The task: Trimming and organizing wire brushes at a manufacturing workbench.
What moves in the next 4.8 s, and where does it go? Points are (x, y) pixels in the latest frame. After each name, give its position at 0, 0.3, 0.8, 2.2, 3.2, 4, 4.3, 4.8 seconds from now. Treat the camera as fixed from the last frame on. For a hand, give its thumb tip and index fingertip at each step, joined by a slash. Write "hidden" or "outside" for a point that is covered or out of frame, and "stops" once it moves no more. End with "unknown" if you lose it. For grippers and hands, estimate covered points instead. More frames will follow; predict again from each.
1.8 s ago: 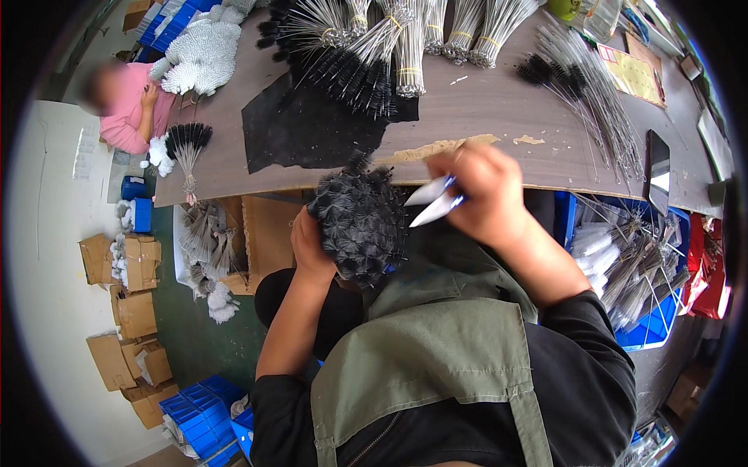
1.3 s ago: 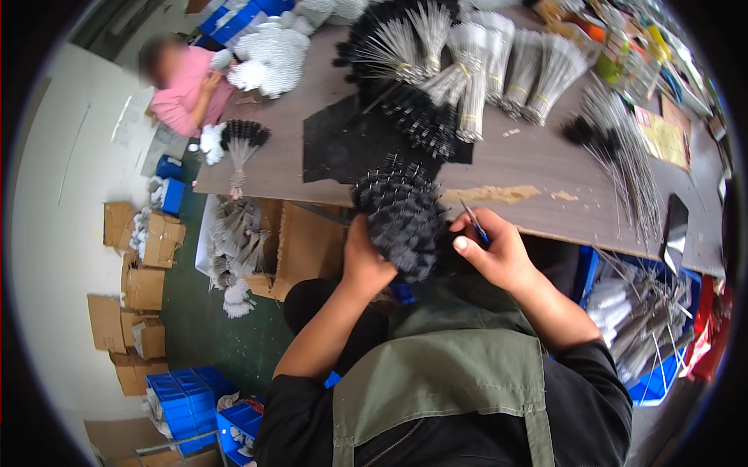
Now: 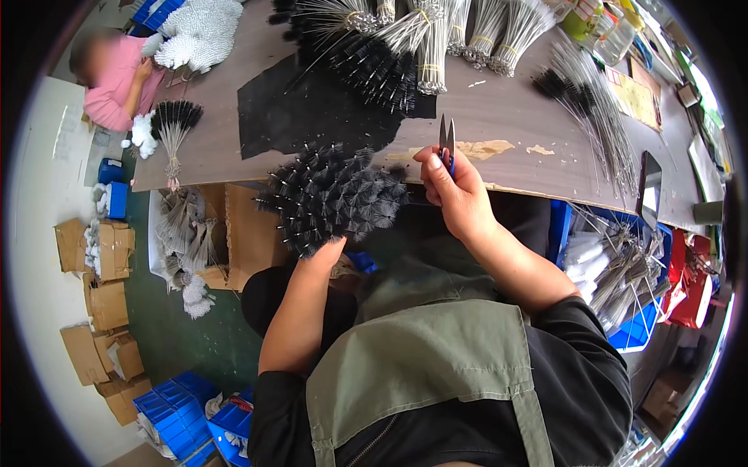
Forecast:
bundle of black wire brushes: (333, 200) (328, 204) (331, 207) (350, 184) (365, 190) (370, 195) (351, 202) (348, 204)
blue-handled thread snips: (446, 154) (446, 177) (414, 220) (471, 173) (444, 178) (452, 183) (435, 185) (441, 191)
left hand: (348, 212)/(343, 189) (354, 216)/(350, 193) (370, 223)/(370, 198) (360, 207)/(355, 185) (380, 211)/(374, 186) (386, 207)/(386, 180) (383, 205)/(384, 176) (366, 203)/(364, 175)
right hand: (429, 161)/(415, 162) (422, 190)/(420, 187) (413, 217)/(396, 202) (456, 176)/(459, 174) (415, 203)/(425, 187) (419, 205)/(432, 171) (405, 212)/(412, 177) (412, 214)/(418, 186)

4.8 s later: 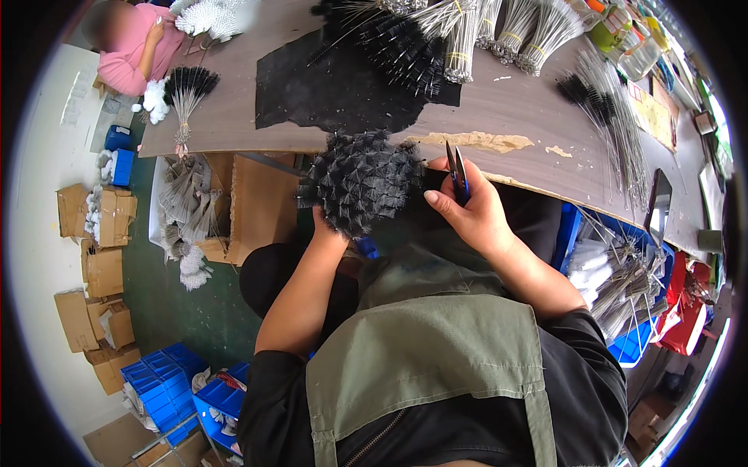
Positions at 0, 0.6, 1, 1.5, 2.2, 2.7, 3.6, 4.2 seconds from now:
bundle of black wire brushes: (360, 183) (360, 186) (362, 189) (361, 189) (363, 190) (361, 196) (364, 192) (382, 221)
blue-handled thread snips: (458, 177) (415, 213) (414, 218) (413, 217) (414, 221) (422, 186) (376, 214) (431, 145)
left hand: (378, 184)/(379, 155) (370, 189)/(369, 162) (380, 196)/(378, 168) (379, 197)/(379, 167) (379, 204)/(376, 170) (394, 195)/(392, 177) (350, 189)/(335, 171) (372, 206)/(382, 197)
right hand: (427, 198)/(435, 170) (418, 232)/(418, 211) (415, 232)/(422, 222) (415, 232)/(428, 226) (417, 233)/(428, 226) (425, 204)/(421, 204) (400, 207)/(386, 185) (416, 177)/(412, 176)

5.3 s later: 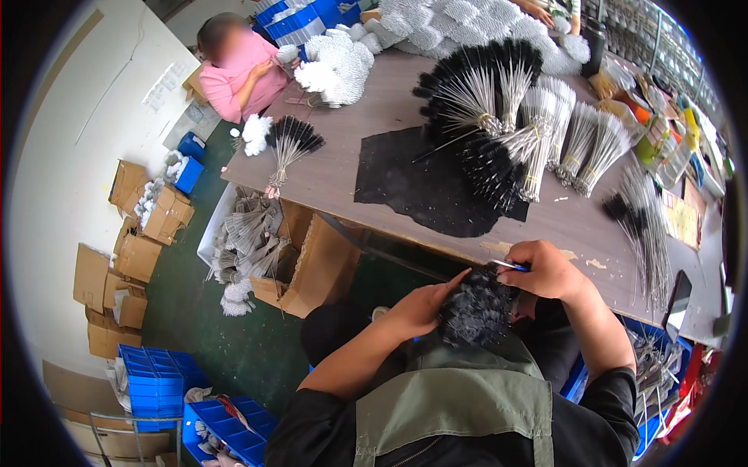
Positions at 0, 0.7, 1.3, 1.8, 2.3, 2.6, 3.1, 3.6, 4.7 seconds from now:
bundle of black wire brushes: (477, 306) (480, 311) (462, 302) (453, 301) (449, 313) (454, 314) (450, 320) (450, 302) (441, 300)
blue-handled thread snips: (512, 266) (506, 260) (490, 241) (497, 229) (545, 227) (517, 241) (552, 230) (506, 270) (501, 279)
left hand: (449, 315)/(463, 269) (450, 320)/(469, 294) (450, 301)/(454, 290) (425, 282)/(450, 277) (436, 303)/(447, 290) (442, 298)/(455, 291) (429, 315)/(439, 288) (449, 299)/(452, 267) (430, 293)/(433, 277)
right hand: (504, 282)/(508, 274) (516, 264)/(514, 250) (506, 251)/(508, 236) (500, 240)/(504, 226) (521, 242)/(525, 245) (500, 261)/(503, 255) (530, 251)/(534, 249) (487, 285)/(487, 285) (486, 295)/(488, 291)

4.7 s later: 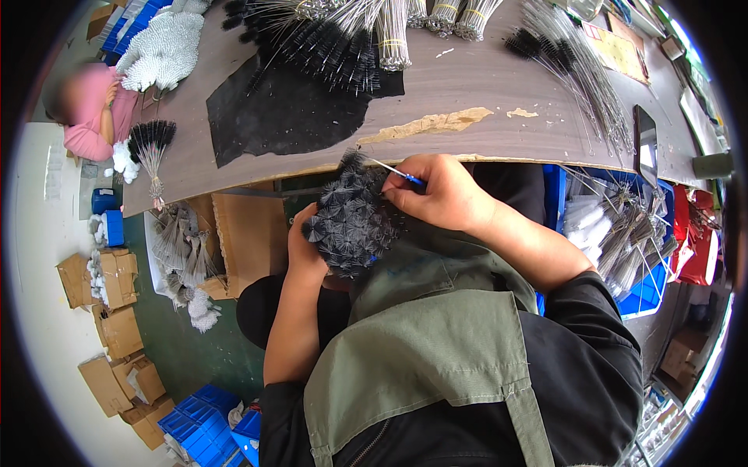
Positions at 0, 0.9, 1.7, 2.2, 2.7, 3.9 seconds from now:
bundle of black wire brushes: (353, 222) (370, 208) (363, 212) (351, 215) (351, 218) (344, 212)
blue-handled thread snips: (401, 174) (411, 176) (411, 147) (372, 178) (374, 172) (387, 180)
left hand: (336, 221)/(333, 201) (339, 228)/(340, 199) (354, 220)/(347, 210) (319, 227)/(321, 197) (317, 229)/(321, 198) (336, 216)/(328, 204)
right hand: (390, 200)/(391, 194) (403, 197)/(404, 185) (387, 180)/(391, 175) (363, 198)/(377, 191) (368, 196)/(376, 188) (381, 211)/(374, 209)

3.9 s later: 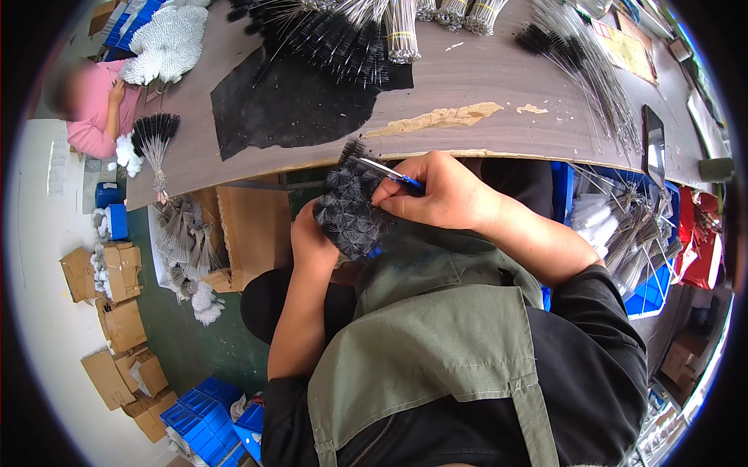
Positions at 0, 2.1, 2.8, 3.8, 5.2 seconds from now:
bundle of black wire brushes: (351, 207) (338, 199) (342, 201) (369, 225) (345, 192)
blue-handled thread snips: (395, 175) (412, 179) (384, 235) (329, 219) (425, 171)
left hand: (342, 211)/(334, 198) (341, 209)/(343, 184) (359, 226)/(352, 202) (384, 219)/(376, 196) (374, 220)/(355, 178)
right hand: (389, 206)/(382, 204) (396, 197)/(394, 190) (398, 214)/(385, 204) (344, 207)/(287, 183) (410, 229)/(385, 151)

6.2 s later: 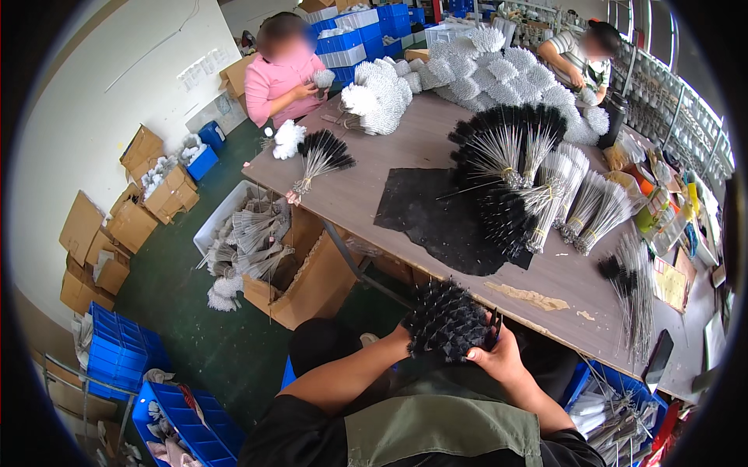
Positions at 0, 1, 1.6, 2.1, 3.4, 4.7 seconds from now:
bundle of black wire brushes: (449, 322) (462, 341) (440, 337) (437, 335) (435, 331) (427, 338)
blue-handled thread snips: (494, 330) (510, 354) (495, 346) (511, 347) (495, 348) (494, 359)
left hand: (464, 341)/(481, 318) (466, 348)/(474, 327) (465, 350)/(481, 329) (459, 350)/(474, 330) (430, 326)/(434, 307) (421, 326)/(425, 315)
right hand: (466, 356)/(471, 312) (486, 378)/(500, 327) (469, 361)/(487, 320) (499, 346)/(482, 355) (465, 356)/(466, 355) (466, 363)/(467, 362)

